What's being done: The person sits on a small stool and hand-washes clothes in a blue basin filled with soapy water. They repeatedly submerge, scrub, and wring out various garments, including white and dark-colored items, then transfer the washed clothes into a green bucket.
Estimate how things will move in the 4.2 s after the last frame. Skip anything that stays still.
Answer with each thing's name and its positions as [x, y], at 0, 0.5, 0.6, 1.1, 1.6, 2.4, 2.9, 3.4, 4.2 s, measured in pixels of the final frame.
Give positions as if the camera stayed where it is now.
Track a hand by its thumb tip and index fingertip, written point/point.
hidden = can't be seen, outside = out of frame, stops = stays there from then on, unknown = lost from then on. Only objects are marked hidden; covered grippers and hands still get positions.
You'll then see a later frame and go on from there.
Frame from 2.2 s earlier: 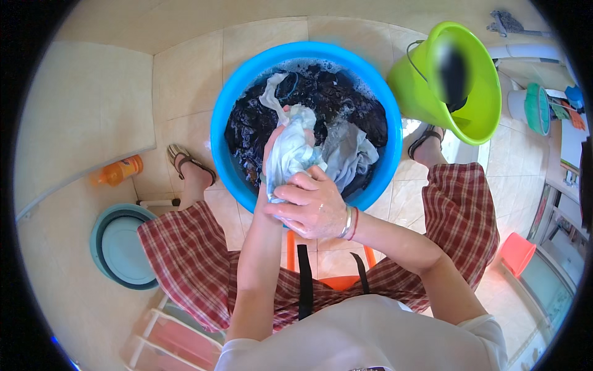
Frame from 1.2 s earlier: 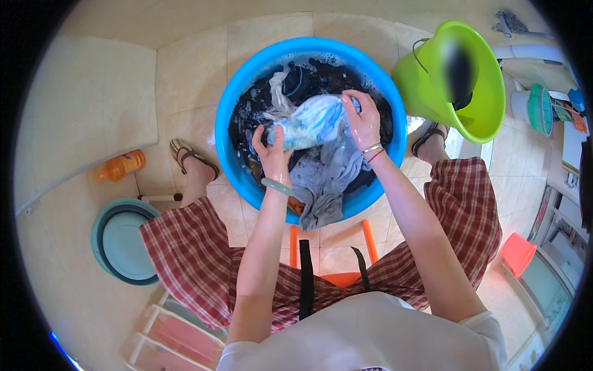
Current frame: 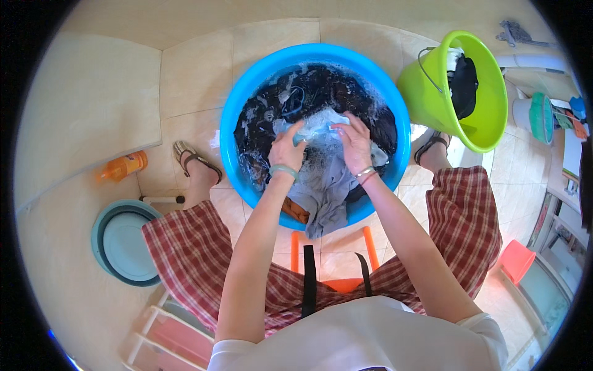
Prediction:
white and light blue garment: [321, 126] [338, 122] [350, 124] [318, 124] [320, 137] [341, 138] [402, 100] [328, 122] hidden
left hand: [306, 140]/[300, 124] [275, 114]/[270, 106] [279, 108]/[271, 100] [287, 124]/[289, 113] [300, 138]/[302, 133] [322, 121]/[334, 97] [562, 224]/[569, 150] [295, 120]/[288, 111] [314, 136]/[311, 126]
right hand: [344, 131]/[339, 127] [446, 101]/[421, 87] [415, 102]/[403, 79] [349, 132]/[347, 115] [331, 138]/[332, 135] [374, 124]/[363, 121] [326, 156]/[363, 84] [350, 131]/[356, 111] [326, 143]/[330, 136]

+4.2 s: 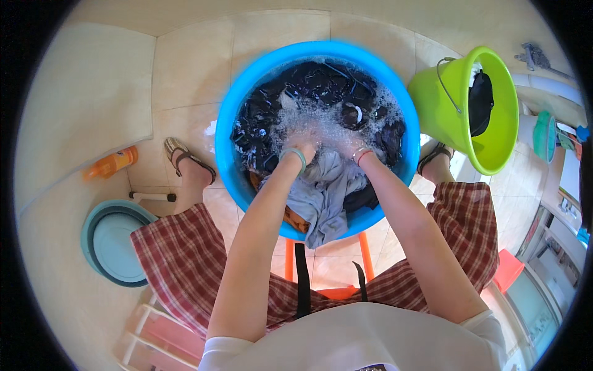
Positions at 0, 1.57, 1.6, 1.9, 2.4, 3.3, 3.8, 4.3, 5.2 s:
white and light blue garment: hidden [347, 198] [348, 203] [354, 194] [362, 197] [343, 223] [347, 197] [340, 178] [461, 126]
left hand: [312, 138]/[308, 126] [300, 160]/[355, 155] [300, 161]/[356, 155] [337, 161]/[325, 150] [375, 208]/[389, 211] [361, 255]/[365, 249] [359, 217]/[373, 217] [286, 156]/[319, 155] [450, 127]/[433, 99]
right hand: [323, 144]/[327, 136] [370, 159]/[377, 149] [370, 162]/[377, 152] [386, 149]/[380, 143] [368, 145]/[345, 144] [308, 191]/[320, 205] [337, 139]/[327, 157] [383, 141]/[359, 136] [464, 137]/[476, 121]

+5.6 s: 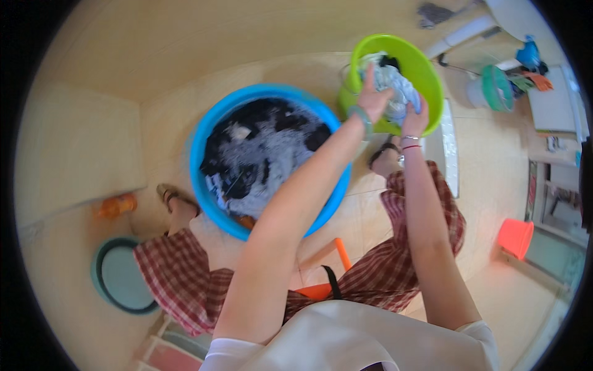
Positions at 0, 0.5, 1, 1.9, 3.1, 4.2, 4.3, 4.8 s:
small white cloth: [238, 132] [243, 131] [259, 139] [272, 152] [264, 165] [247, 161] [253, 163] [258, 184]
left hand: [391, 92]/[376, 70] [250, 138]/[243, 127] [255, 140]/[259, 139] [264, 155]/[265, 150] [247, 154]/[257, 151] [261, 157]/[273, 157] [268, 156]/[277, 160] [281, 172]/[287, 179]
right hand: [407, 104]/[415, 94] [269, 136]/[261, 123] [276, 150]/[276, 126] [280, 153]/[279, 151] [267, 145]/[272, 147] [270, 150]/[260, 143] [279, 139]/[267, 132] [256, 156]/[243, 137]

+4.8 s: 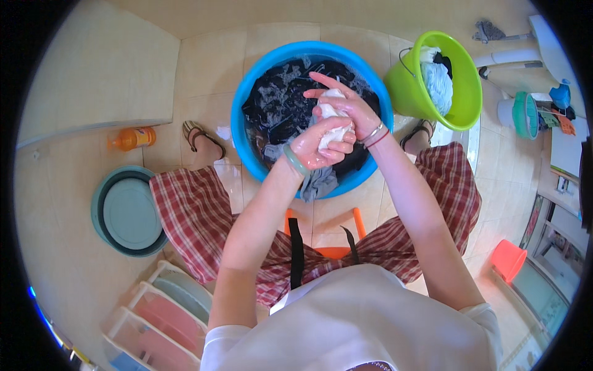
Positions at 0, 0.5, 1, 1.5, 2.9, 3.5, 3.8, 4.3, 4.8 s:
small white cloth: [333, 119] [332, 115] [328, 118] [318, 115] [459, 89] [447, 81] stops
black garment: hidden hidden hidden hidden hidden [307, 114] [306, 104] [289, 69] [309, 119]
left hand: [345, 119]/[349, 127] [346, 132]/[334, 140] [336, 131]/[323, 133] [287, 88]/[313, 93] [305, 100]/[306, 96] [308, 112]/[309, 116] [295, 72]/[304, 73] [230, 21]/[225, 26] [282, 109]/[279, 105]
right hand: [325, 97]/[312, 78] [311, 78]/[310, 95] [313, 73]/[318, 93] [343, 96]/[330, 91] [445, 88]/[447, 89] [326, 101]/[312, 81] [317, 115]/[307, 89] [294, 111]/[299, 85] [319, 105]/[327, 90]

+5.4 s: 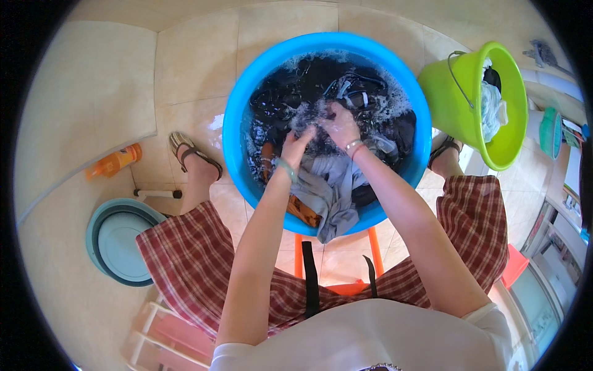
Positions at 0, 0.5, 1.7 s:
black garment: [317, 134] [313, 174] [316, 148]
left hand: [308, 125]/[303, 123] [291, 132]/[324, 129] [303, 139]/[295, 128]
right hand: [318, 122]/[323, 109] [298, 228]/[297, 215] [315, 136]/[327, 114]

